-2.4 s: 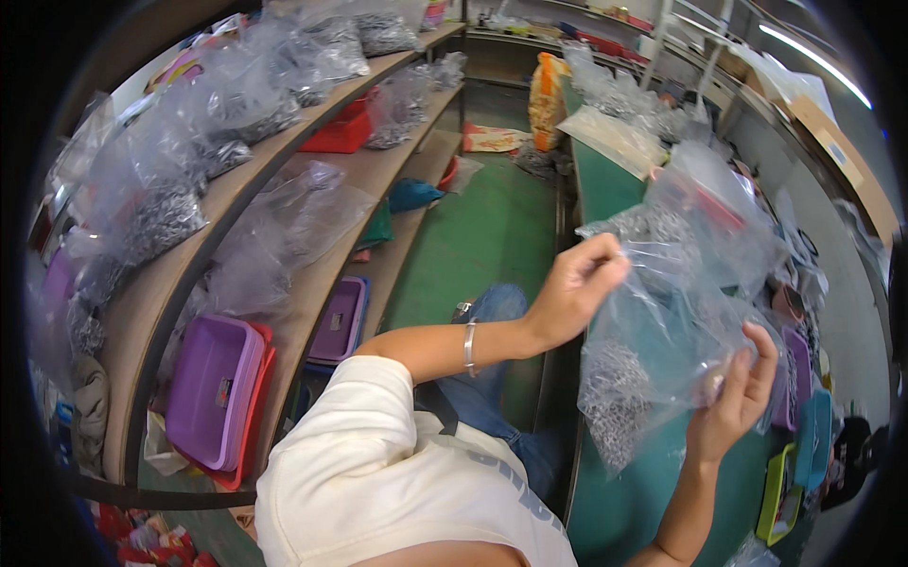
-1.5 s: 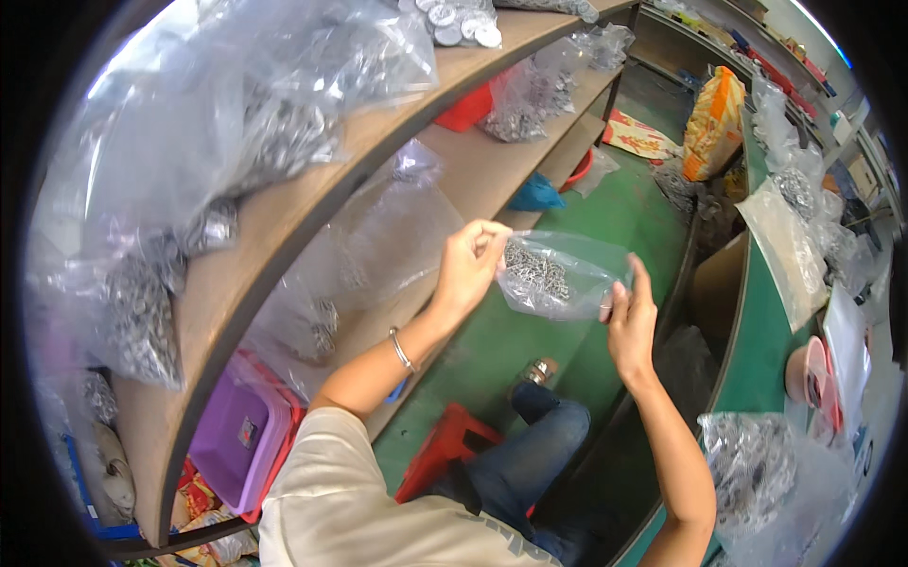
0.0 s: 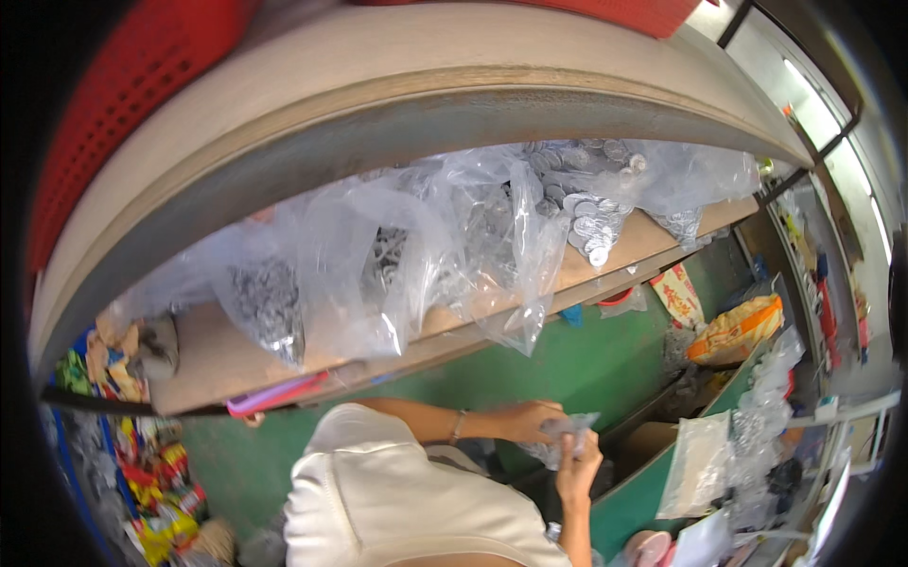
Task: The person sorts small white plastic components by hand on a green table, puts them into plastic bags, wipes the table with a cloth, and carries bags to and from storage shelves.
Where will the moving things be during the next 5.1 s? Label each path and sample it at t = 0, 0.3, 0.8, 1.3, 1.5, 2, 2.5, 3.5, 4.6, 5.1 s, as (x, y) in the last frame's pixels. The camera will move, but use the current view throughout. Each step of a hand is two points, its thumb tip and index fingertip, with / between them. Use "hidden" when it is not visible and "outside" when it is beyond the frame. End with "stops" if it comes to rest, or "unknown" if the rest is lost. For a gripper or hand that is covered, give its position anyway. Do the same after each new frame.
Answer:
small clear bag of metal parts: (556, 439) (545, 429) (535, 395) (575, 289) (561, 263) stops
plump clear bag of silver pieces: outside outside outside outside outside outside outside outside (547, 396) (535, 292)
left hand: (551, 447)/(566, 421) (547, 436)/(556, 427) (531, 383)/(533, 384) (554, 263)/(556, 266) (538, 239)/(540, 237) (526, 233)/(512, 226) (548, 256)/(528, 241) outside (555, 381)/(548, 384) (530, 289)/(528, 282)
right hand: (565, 435)/(565, 435) (569, 433)/(558, 435) (559, 484)/(561, 481) (475, 506)/(474, 504) (473, 515)/(472, 513) (467, 515)/(464, 513) (456, 512)/(451, 510) outside (490, 427)/(536, 433) (507, 317)/(546, 300)

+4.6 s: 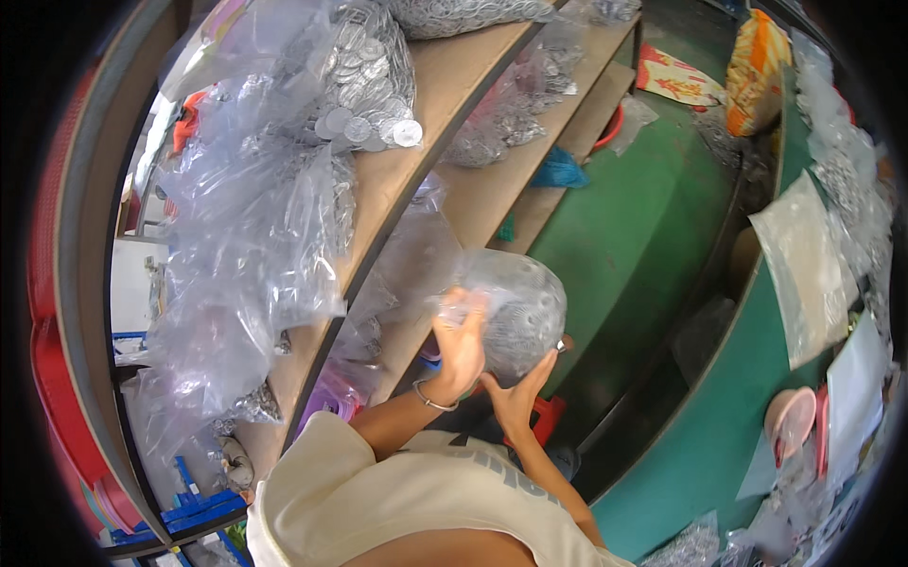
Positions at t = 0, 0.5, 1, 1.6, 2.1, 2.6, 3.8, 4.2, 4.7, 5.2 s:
plump clear bag of silver pieces: (511, 312) (445, 203) (449, 181) stops
clear bag of thin metal parts: (688, 546) (688, 546) (688, 546) (688, 546) (670, 545) outside (624, 524) (479, 364) (439, 277) (440, 258)
left hand: (483, 298)/(476, 306) (416, 213)/(410, 209) (421, 166)/(410, 161) (542, 342)/(542, 309) (599, 455)/(614, 448) (602, 494)/(623, 484) (660, 559)/(646, 563) (394, 353)/(417, 360) (401, 331)/(425, 328) (387, 289)/(398, 284)
right hand: (491, 373)/(553, 351) (466, 241)/(485, 196) (452, 198)/(470, 161) (625, 438)/(648, 443) outside outside outside (508, 411)/(499, 401) (391, 309)/(374, 302) (380, 310)/(372, 303)

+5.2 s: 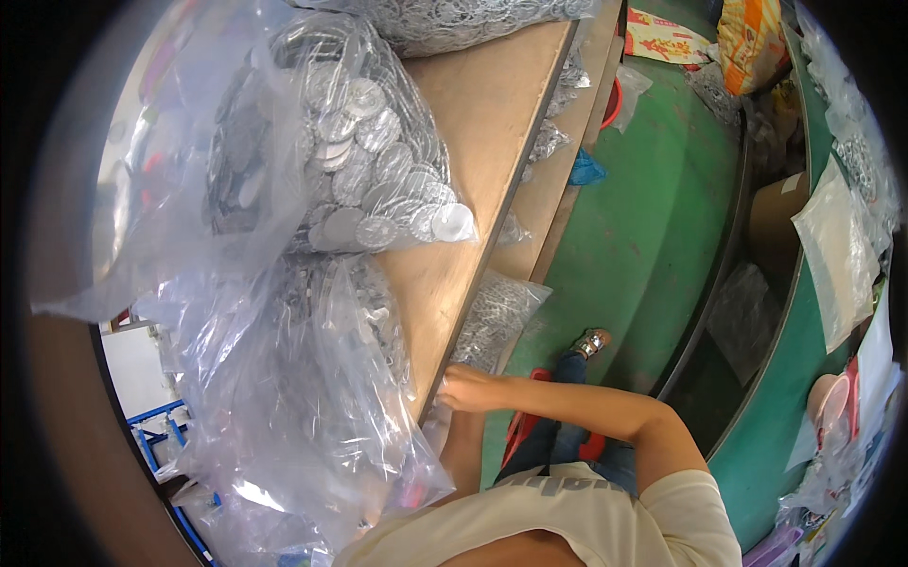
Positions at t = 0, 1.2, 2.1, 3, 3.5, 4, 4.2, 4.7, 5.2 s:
clear bag of thin metal parts: (490, 319) (471, 314) (456, 308) hidden hidden hidden hidden hidden hidden
left hand: (431, 353)/(438, 340) (415, 315)/(422, 302) (395, 322)/(394, 316) (696, 441)/(701, 431) outside outside outside outside outside
right hand: (442, 397)/(431, 392) (469, 337)/(468, 283) (461, 334)/(482, 306) (563, 555)/(561, 556) outside outside outside outside outside

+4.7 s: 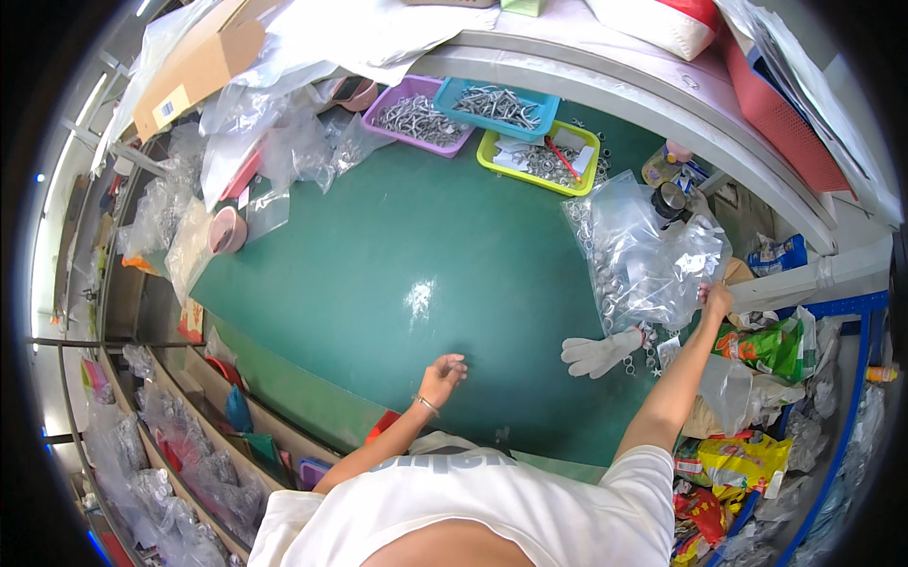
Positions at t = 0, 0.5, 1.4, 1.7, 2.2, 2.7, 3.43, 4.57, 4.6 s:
clear plastic tray of white scraps: (701, 255) (582, 308) (343, 437) (366, 439) (393, 426) (387, 422) (392, 421) stops
gray work glove with red cuff edge: (602, 352) (604, 350) (609, 348) (513, 292) (441, 265) (377, 419) (394, 371) (385, 406) (390, 393)
left hand: (459, 367)/(462, 358) (488, 367)/(480, 331) (341, 462)/(330, 449) (364, 461)/(350, 450) (391, 436)/(379, 424) (377, 427)/(375, 417) stops
right hand: (714, 281)/(706, 285) (634, 374)/(627, 375) (619, 349)/(625, 349) (521, 296)/(527, 291) (439, 273)/(435, 249) (396, 422)/(380, 406) (411, 359)/(398, 348) (406, 405)/(393, 395) (411, 396)/(400, 385)

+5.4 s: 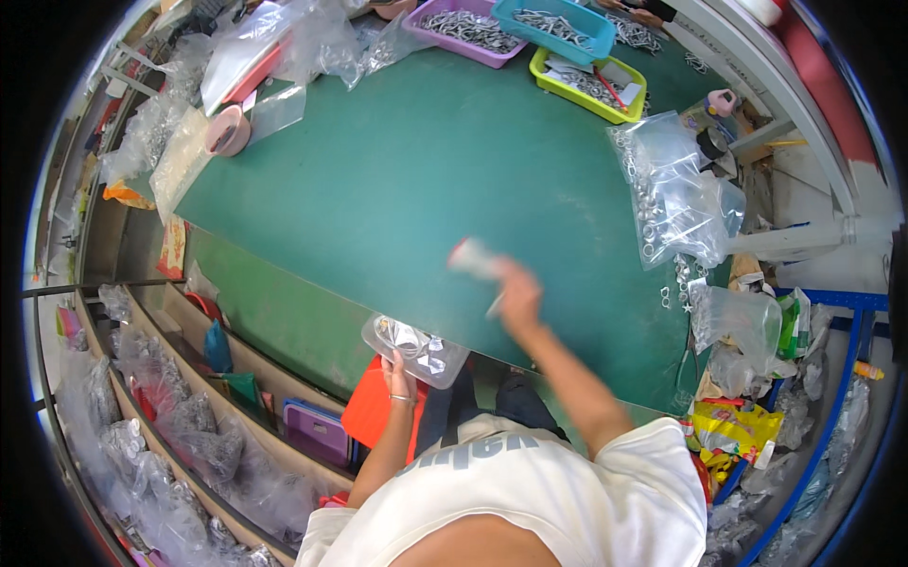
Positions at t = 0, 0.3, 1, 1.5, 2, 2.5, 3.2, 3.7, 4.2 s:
clear plastic tray of white scraps: (416, 347) (427, 352) (468, 372) (456, 366) (436, 367) (427, 357) (381, 374) (550, 198) (594, 186)
gray work glove with red cuff edge: (482, 266) (581, 203) (585, 167) (550, 198) (460, 71) (375, 199) (723, 232) (726, 198) (753, 237)
left hand: (396, 351)/(394, 341) (409, 355)/(405, 342) (448, 377)/(443, 366) (436, 373)/(430, 363) (423, 373)/(416, 364) (414, 362)/(407, 354) (364, 395)/(358, 386) (527, 187)/(525, 180) (582, 156)/(581, 165)
right hand: (508, 278)/(502, 265) (565, 220)/(570, 197) (566, 188)/(574, 164) (548, 222)/(552, 203) (446, 82)/(456, 67) (391, 225)/(371, 209) (717, 256)/(721, 246) (738, 205)/(746, 195) (620, 437)/(622, 428)

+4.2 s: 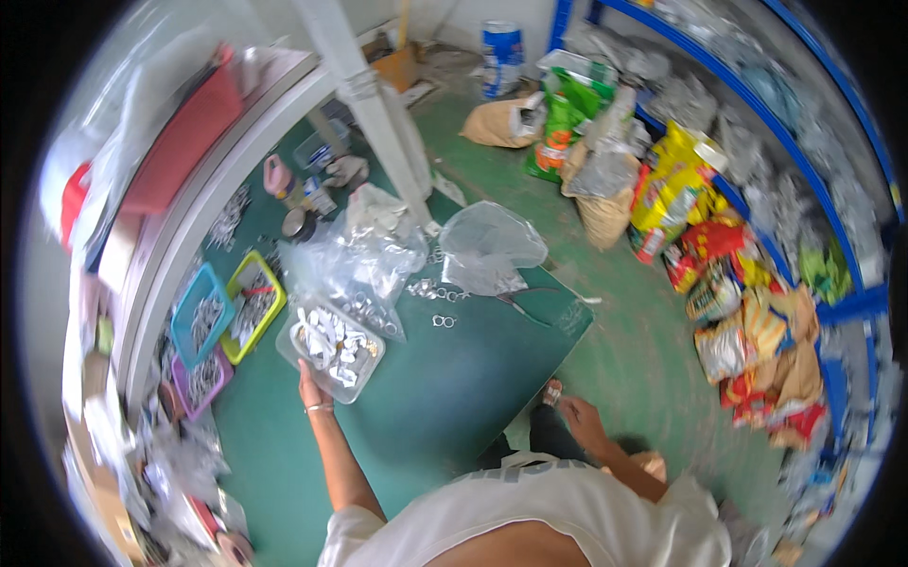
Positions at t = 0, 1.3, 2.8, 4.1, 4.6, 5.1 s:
clear plastic tray of white scraps: (331, 347) (367, 190) (372, 193) hidden hidden hidden
gray work glove with red cuff edge: (377, 215) (377, 215) (415, 256) hidden hidden hidden
left hand: (300, 360)/(312, 351) (340, 182)/(345, 198) (340, 191)/(354, 206) (418, 321)/(417, 307) (567, 324)/(571, 308) (662, 333)/(660, 331)
right hand: (568, 406)/(561, 398) (598, 402)/(595, 397) (432, 335)/(439, 302) (461, 356)/(450, 338) (624, 471)/(619, 475) (714, 435)/(715, 434)

